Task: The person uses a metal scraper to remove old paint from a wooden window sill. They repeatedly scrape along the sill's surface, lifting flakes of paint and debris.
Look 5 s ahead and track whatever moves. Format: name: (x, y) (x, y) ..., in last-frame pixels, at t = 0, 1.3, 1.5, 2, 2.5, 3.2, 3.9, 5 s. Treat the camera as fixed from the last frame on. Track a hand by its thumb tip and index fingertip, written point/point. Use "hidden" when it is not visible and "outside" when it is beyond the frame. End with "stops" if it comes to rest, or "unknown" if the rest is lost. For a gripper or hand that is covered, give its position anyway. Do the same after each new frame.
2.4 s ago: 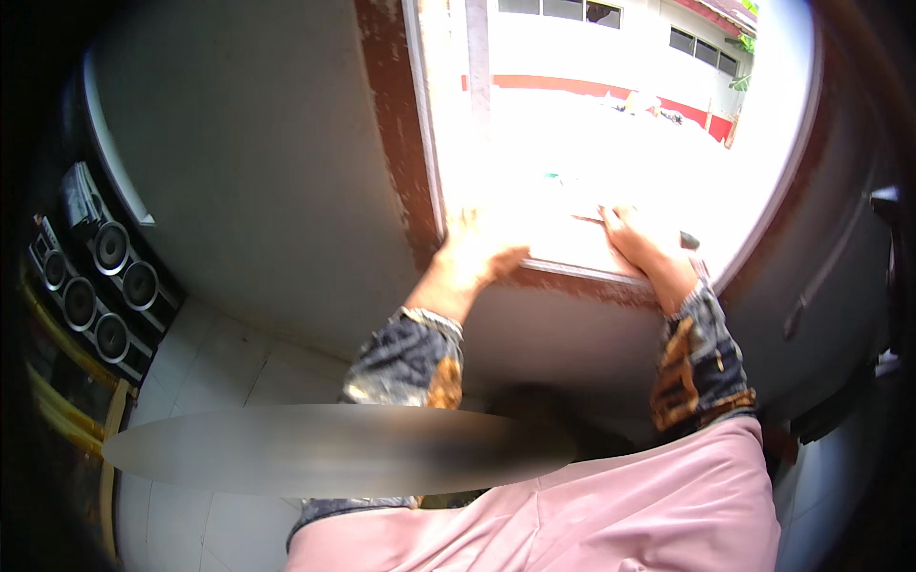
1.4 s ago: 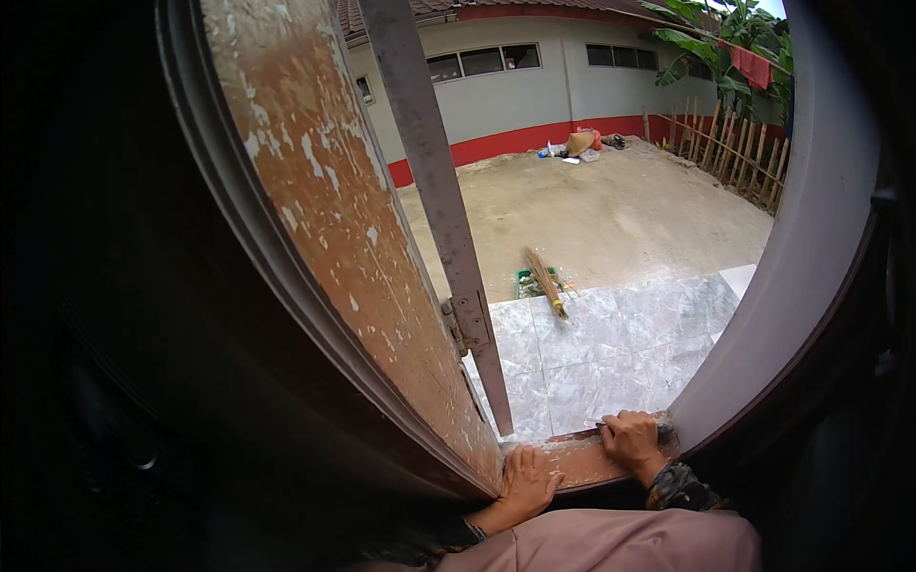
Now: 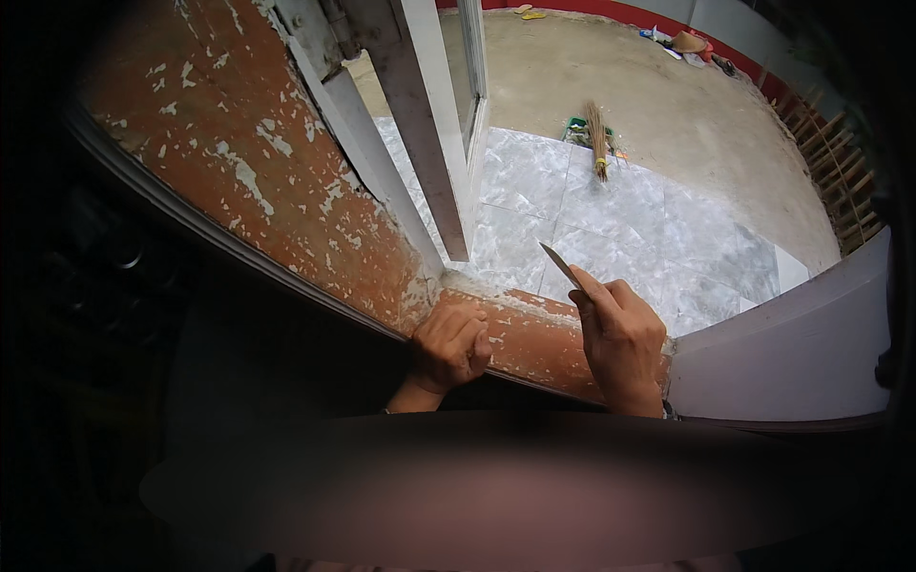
metal paint scraper: (584, 290) (594, 345) (593, 346) (594, 334) (597, 321) (602, 320) (607, 311) (586, 254)
left hand: (478, 327)/(480, 324) (580, 383)/(591, 358) (576, 379)/(588, 350) (587, 347)/(599, 300) (608, 335)/(617, 297) (608, 335)/(617, 300) (612, 323)/(618, 287) (568, 255)/(573, 252)
right hand: (574, 308)/(576, 276) (615, 388)/(614, 340) (613, 392)/(612, 342) (632, 351)/(637, 312) (688, 312)/(666, 337) (682, 316)/(667, 319) (692, 291)/(666, 293) (663, 182)/(628, 197)

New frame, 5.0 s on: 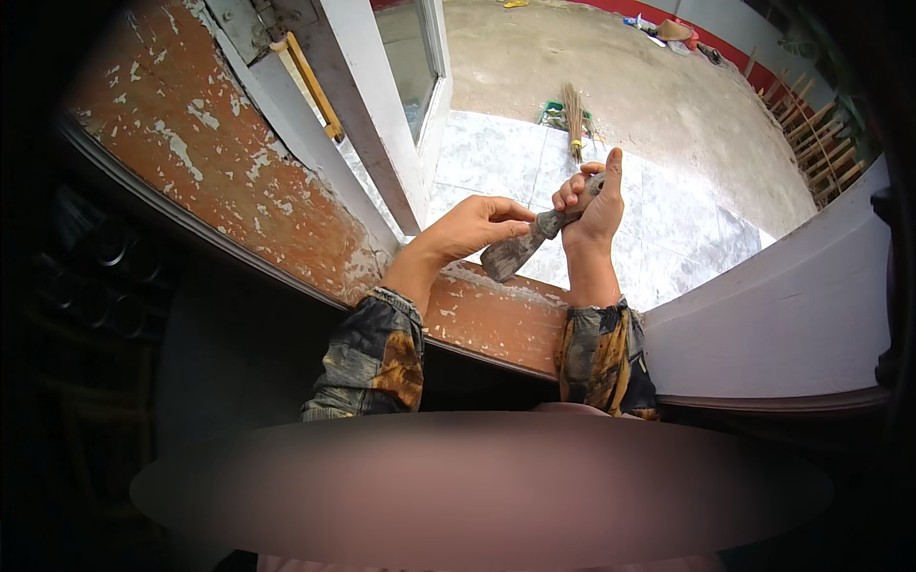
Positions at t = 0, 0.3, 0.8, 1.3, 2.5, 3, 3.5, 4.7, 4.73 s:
left hand: (526, 228)/(533, 225) (522, 233)/(523, 230) (516, 231)/(517, 232) (513, 229)/(515, 230) (512, 234)/(515, 237) (512, 232)/(516, 235) (511, 235)/(512, 237) stops
right hand: (623, 150)/(588, 167) (587, 151)/(562, 172) (599, 144)/(572, 171) (601, 147)/(574, 172) (590, 151)/(567, 177) stops

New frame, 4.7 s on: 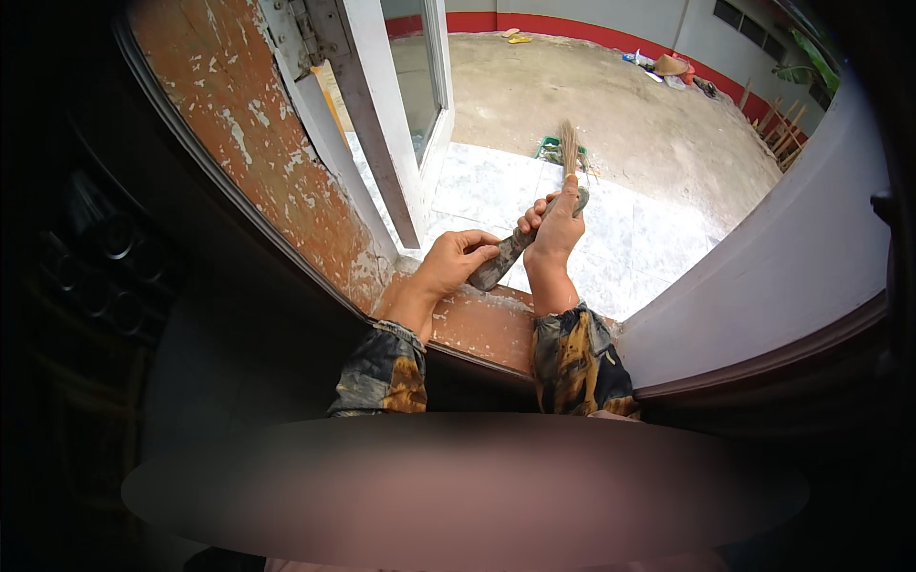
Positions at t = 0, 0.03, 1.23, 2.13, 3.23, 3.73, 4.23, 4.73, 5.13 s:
metal paint scraper: (524, 239) (524, 239) (529, 232) (516, 227) (553, 264) (543, 314) (557, 315) (564, 304) (568, 298)
left hand: (496, 249)/(500, 246) (496, 251)/(500, 248) (486, 229)/(496, 227) (445, 245)/(438, 258) (504, 252)/(509, 249) (580, 347)/(585, 295) (514, 363)/(511, 319) (488, 333)/(498, 317) (489, 333)/(498, 316)
right hand: (575, 176)/(554, 199) (575, 178)/(553, 201) (586, 185)/(561, 203) (553, 166)/(530, 188) (610, 247)/(582, 237) (567, 355)/(576, 318) (576, 345)/(584, 317) (567, 308)/(578, 299) (559, 298)/(572, 293)

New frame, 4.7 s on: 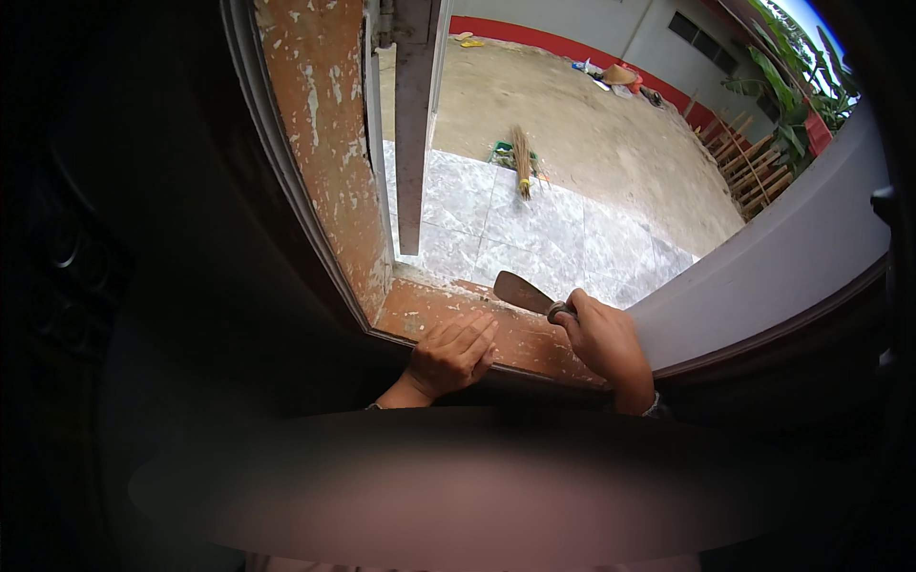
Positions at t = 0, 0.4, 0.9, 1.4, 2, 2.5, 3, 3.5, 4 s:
metal paint scraper: (555, 310) (559, 305) (550, 296) (547, 296) (555, 298) (545, 301) (538, 292) stops
left hand: (485, 341)/(494, 325) (486, 341)/(495, 324) (486, 340)/(494, 323) (486, 332)/(492, 321) (486, 335)/(491, 324) (484, 331)/(488, 322) (476, 294)/(473, 290) (475, 278)/(472, 279) (480, 289)/(473, 289)
right hand: (560, 314)/(567, 305) (552, 305)/(560, 300) (534, 290)/(541, 288) (527, 294)/(531, 284) (535, 295)/(543, 285) (528, 290)/(536, 285) (521, 285)/(532, 271) stops

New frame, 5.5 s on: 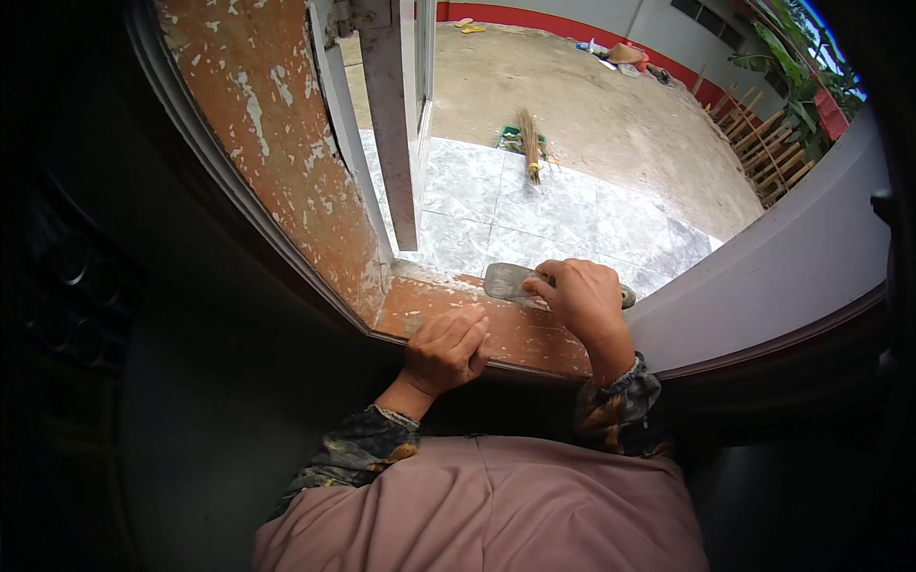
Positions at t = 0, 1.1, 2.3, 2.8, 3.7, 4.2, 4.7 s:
right hand: (527, 285)/(544, 282) (536, 284)/(549, 273) (529, 292)/(529, 265) (521, 288)/(519, 270) (526, 303)/(527, 260) (529, 299)/(530, 262) (521, 299)/(520, 264)

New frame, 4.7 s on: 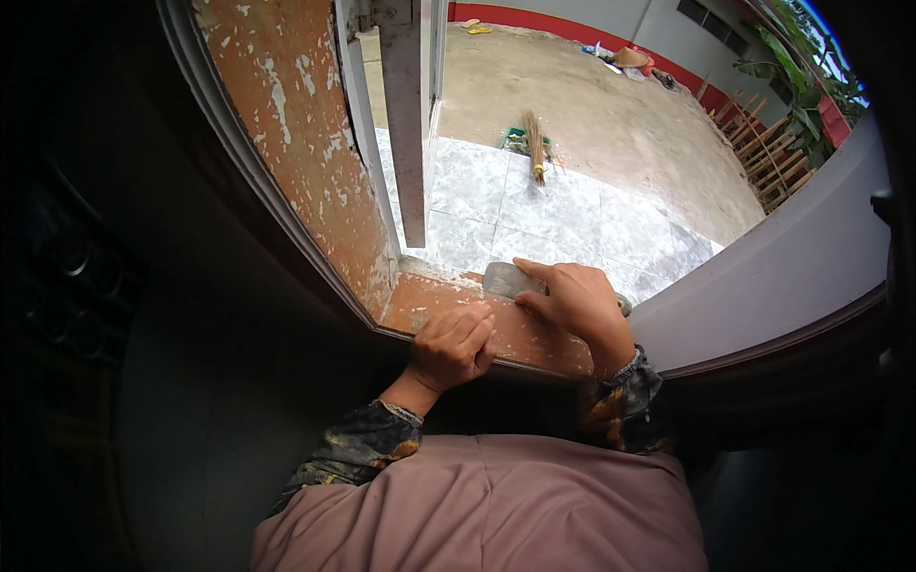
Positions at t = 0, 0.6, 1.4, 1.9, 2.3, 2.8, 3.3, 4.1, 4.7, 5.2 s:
metal paint scraper: (554, 292) (562, 291) (555, 288) (566, 289) (562, 289) (550, 284) (525, 282) (552, 273) (546, 276) (549, 269)
left hand: (486, 330)/(490, 319) (486, 330)/(490, 319) (486, 329)/(489, 318) (486, 329)/(490, 320) (485, 330)/(490, 319) (488, 331)/(492, 322) (489, 332)/(493, 320) (464, 275)/(465, 273) (469, 282)/(462, 278) (483, 281)/(471, 280)
right hand: (526, 299)/(526, 263) (529, 298)/(529, 264) (524, 297)/(524, 264) (531, 298)/(530, 267) (524, 297)/(524, 267) (513, 295)/(511, 263) (495, 290)/(494, 261) (523, 267)/(534, 226) stops

